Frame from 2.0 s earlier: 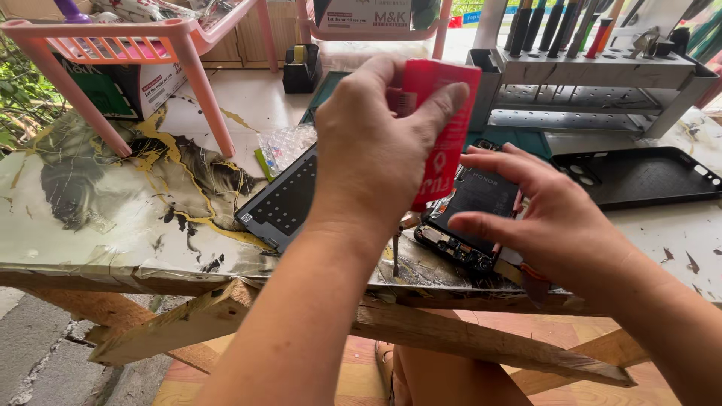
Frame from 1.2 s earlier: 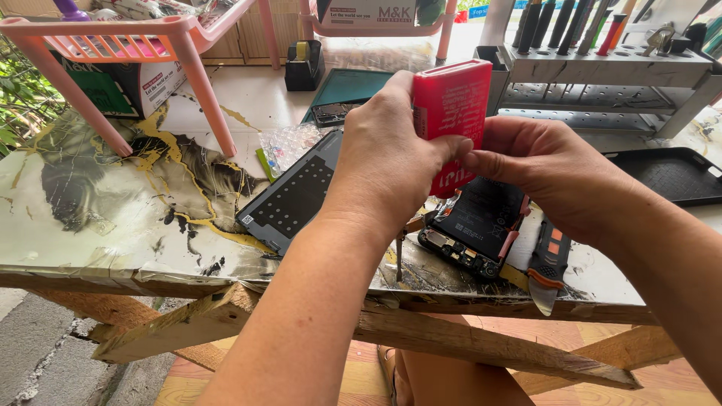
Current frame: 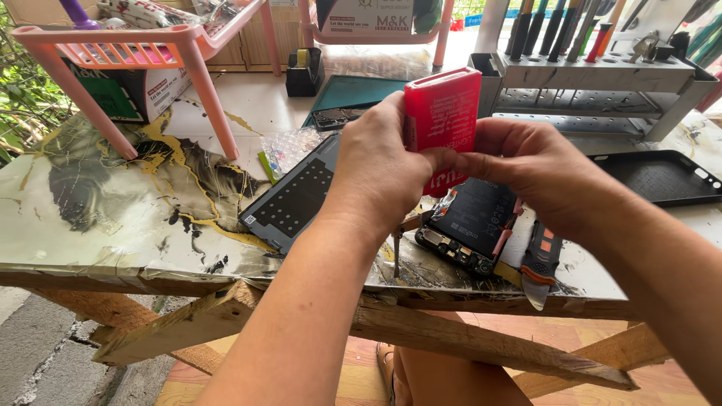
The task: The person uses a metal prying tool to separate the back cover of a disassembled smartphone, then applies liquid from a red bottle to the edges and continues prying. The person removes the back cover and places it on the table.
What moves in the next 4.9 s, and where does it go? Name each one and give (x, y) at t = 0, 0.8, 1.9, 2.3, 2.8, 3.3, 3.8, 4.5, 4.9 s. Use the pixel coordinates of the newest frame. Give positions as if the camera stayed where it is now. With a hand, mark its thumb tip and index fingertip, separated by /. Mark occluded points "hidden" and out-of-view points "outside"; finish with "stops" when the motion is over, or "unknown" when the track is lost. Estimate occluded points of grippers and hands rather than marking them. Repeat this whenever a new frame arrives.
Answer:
red lighter fluid can: (443, 130) (406, 139) (326, 173) stops
opened black smartphone: (474, 217) (474, 211) (483, 172) (493, 175) (509, 181) (495, 173) (495, 169) (482, 169) (477, 172)
slim metal prying tool: (397, 251) (397, 251) hidden hidden (440, 186) (408, 196) (412, 195) (418, 193) (407, 212)
left hand: (460, 152)/(436, 107) (424, 148)/(396, 139) (416, 175)/(418, 215) (424, 169)/(427, 180) (462, 192)/(473, 216) (428, 189)/(442, 202) (465, 196)/(473, 215) (435, 198)/(442, 220) (427, 204)/(436, 216)
right hand: (455, 161)/(437, 149) (499, 201)/(524, 159) (523, 155)/(551, 118) (526, 128)/(498, 146) (526, 132)/(484, 158) (507, 126)/(488, 153) (492, 197)/(458, 215) (476, 223)/(450, 190) (468, 220)/(447, 185)

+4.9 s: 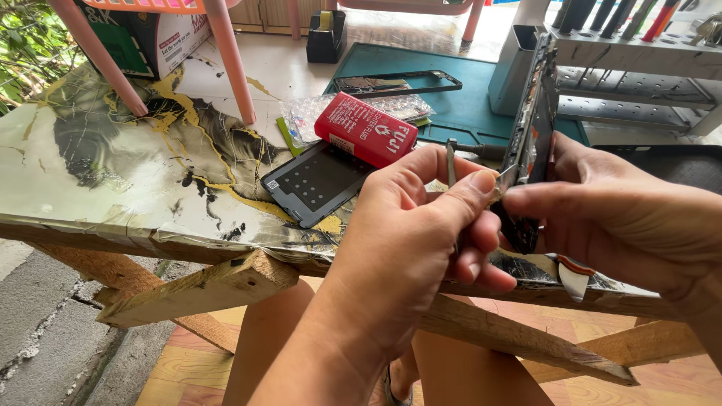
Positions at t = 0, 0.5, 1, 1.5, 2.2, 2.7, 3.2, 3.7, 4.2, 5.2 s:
opened black smartphone: (531, 141) (533, 145) (531, 140) (513, 128) (512, 136) (502, 135) (497, 137) (500, 149) (511, 105) (498, 143)
slim metal prying tool: (451, 180) (454, 191) (447, 190) (457, 137) (425, 173) (411, 190) (403, 191) hidden hidden (431, 140)
small flat metal blade: (504, 180) (507, 186) (502, 189) (487, 189) (468, 188) (462, 190) (454, 195) hidden hidden (464, 173)
left hand: (487, 170)/(493, 184) (492, 177)/(494, 187) (482, 174)/(483, 188) (480, 184)/(475, 204) (463, 166)/(456, 187) (446, 174)/(443, 198) (432, 180)/(440, 202) (457, 170)/(451, 198) (494, 168)/(476, 205) (469, 146)/(452, 174)
right hand: (519, 195)/(489, 157) (525, 196)/(491, 159) (522, 200)/(482, 148) (494, 195)/(480, 135) (489, 197)/(476, 138) (492, 209)/(485, 131) (482, 205)/(476, 132) (483, 216)/(484, 137) (464, 200)/(452, 180) (478, 206)/(464, 153)

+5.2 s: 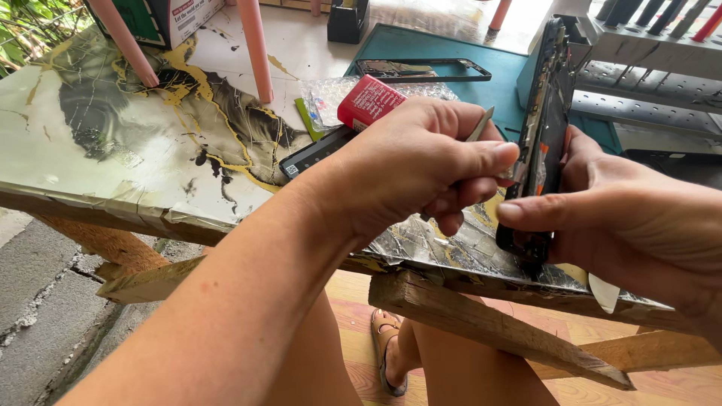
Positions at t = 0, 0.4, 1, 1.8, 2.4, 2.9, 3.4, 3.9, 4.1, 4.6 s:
opened black smartphone: (543, 142) (535, 142) (530, 142) (534, 145) (537, 112) (552, 164) (543, 164) (562, 161) (579, 157) (553, 164)
slim metal prying tool: (475, 134) (462, 145) (455, 150) (462, 136) (452, 94) (481, 130) (512, 167) (555, 197) (568, 194) outside
small flat metal blade: (510, 174) (507, 177) (501, 176) (496, 176) (496, 132) hidden hidden hidden hidden hidden
left hand: (519, 144)/(495, 173) (502, 151)/(486, 181) (488, 150)/(482, 177) (497, 150)/(484, 179) (493, 103)/(476, 141) (581, 117)/(557, 168) (570, 151)/(545, 191) (611, 183)/(578, 223) (628, 187)/(589, 223) (483, 1)/(464, 49)
right hand: (518, 210)/(499, 150) (522, 218)/(502, 144) (527, 220)/(502, 144) (510, 217)/(522, 138) (568, 126)/(535, 119) (573, 188)/(520, 167) (560, 204)/(509, 159) (563, 234)/(511, 161) (566, 237)/(517, 153) (554, 237)/(522, 142)

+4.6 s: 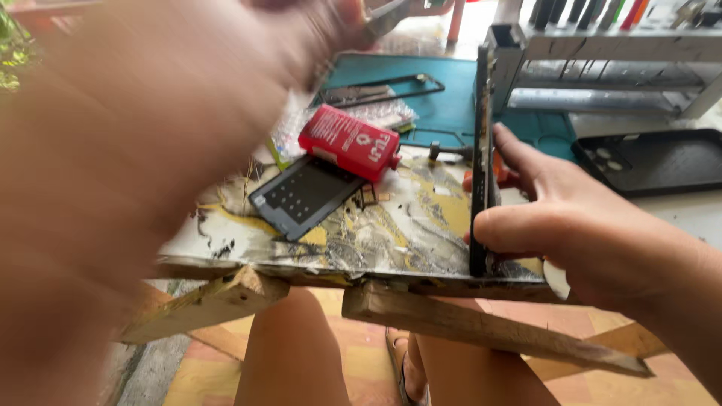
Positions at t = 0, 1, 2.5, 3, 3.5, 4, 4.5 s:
opened black smartphone: (484, 161) (467, 260) (473, 151) (476, 159) (477, 162) (478, 164) (475, 168)
slim metal prying tool: (386, 14) hidden (425, 180) (396, 152) (409, 145) (418, 138) (403, 148)
small flat metal blade: hidden hidden hidden (444, 165) (448, 160) (456, 153) (448, 158)
left hand: (360, 40)/(363, 77) (456, 132)/(468, 122) (429, 133)/(424, 132) (423, 153)/(413, 141) (434, 147)/(430, 130) (445, 139)/(442, 122) (428, 145)/(423, 130)
right hand: (486, 229)/(461, 144) (396, 211)/(407, 187) (419, 208)/(525, 119) (436, 199)/(476, 150) (457, 198)/(462, 159) (469, 181)/(457, 148) (480, 188)/(470, 146)

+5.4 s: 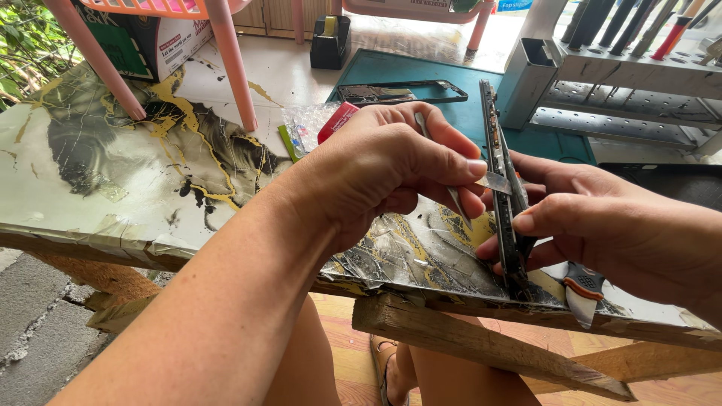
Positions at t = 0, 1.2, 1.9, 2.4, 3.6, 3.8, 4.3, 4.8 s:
opened black smartphone: (503, 187) (501, 234) hidden hidden (511, 196) (509, 196) (507, 194) (507, 190)
small flat metal blade: (495, 182) hidden hidden hidden (497, 165) stops
left hand: (471, 166)/(467, 150) (507, 154)/(486, 159) (517, 146)/(494, 134) (574, 125)/(537, 106) (482, 146)/(480, 145) (476, 150)/(473, 144) (473, 149)/(470, 147) (469, 149)/(475, 148)
right hand: (516, 218)/(485, 169) (494, 222)/(476, 193) (551, 239)/(499, 226) (524, 227)/(491, 204) (507, 212)/(473, 193) (507, 212)/(474, 195) (507, 212)/(473, 194) (506, 208)/(474, 189)

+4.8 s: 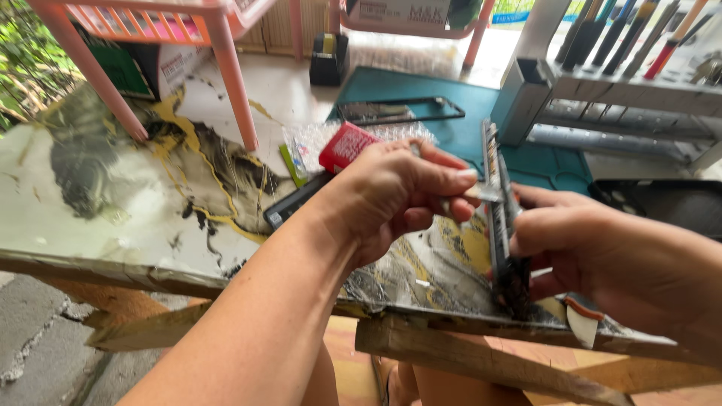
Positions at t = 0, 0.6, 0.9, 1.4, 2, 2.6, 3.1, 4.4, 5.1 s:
opened black smartphone: (502, 214) (493, 201) (493, 204) (495, 181) (506, 166) (493, 218) (495, 214) (512, 202) (501, 210)
slim metal prying tool: (434, 184) (456, 109) (469, 62) hidden hidden (476, 128) (473, 126) (505, 128) (487, 138)
small flat metal blade: (486, 193) hidden hidden hidden hidden (518, 169) (518, 165) hidden hidden
left hand: (464, 179)/(470, 175) (506, 174)/(474, 177) (499, 110)/(461, 126) (533, 144)/(496, 166) (523, 147)/(503, 158) (519, 135)/(508, 156) (519, 132)/(506, 147) (535, 143)/(514, 166) (517, 144)/(501, 168)
right hand: (501, 234)/(470, 211) (482, 229)/(462, 195) (488, 240)/(469, 182) (474, 243)/(498, 195) (475, 232)/(466, 192) (498, 244)/(483, 205) (499, 242)/(488, 207) (499, 236)/(487, 207) (514, 246)/(494, 207)

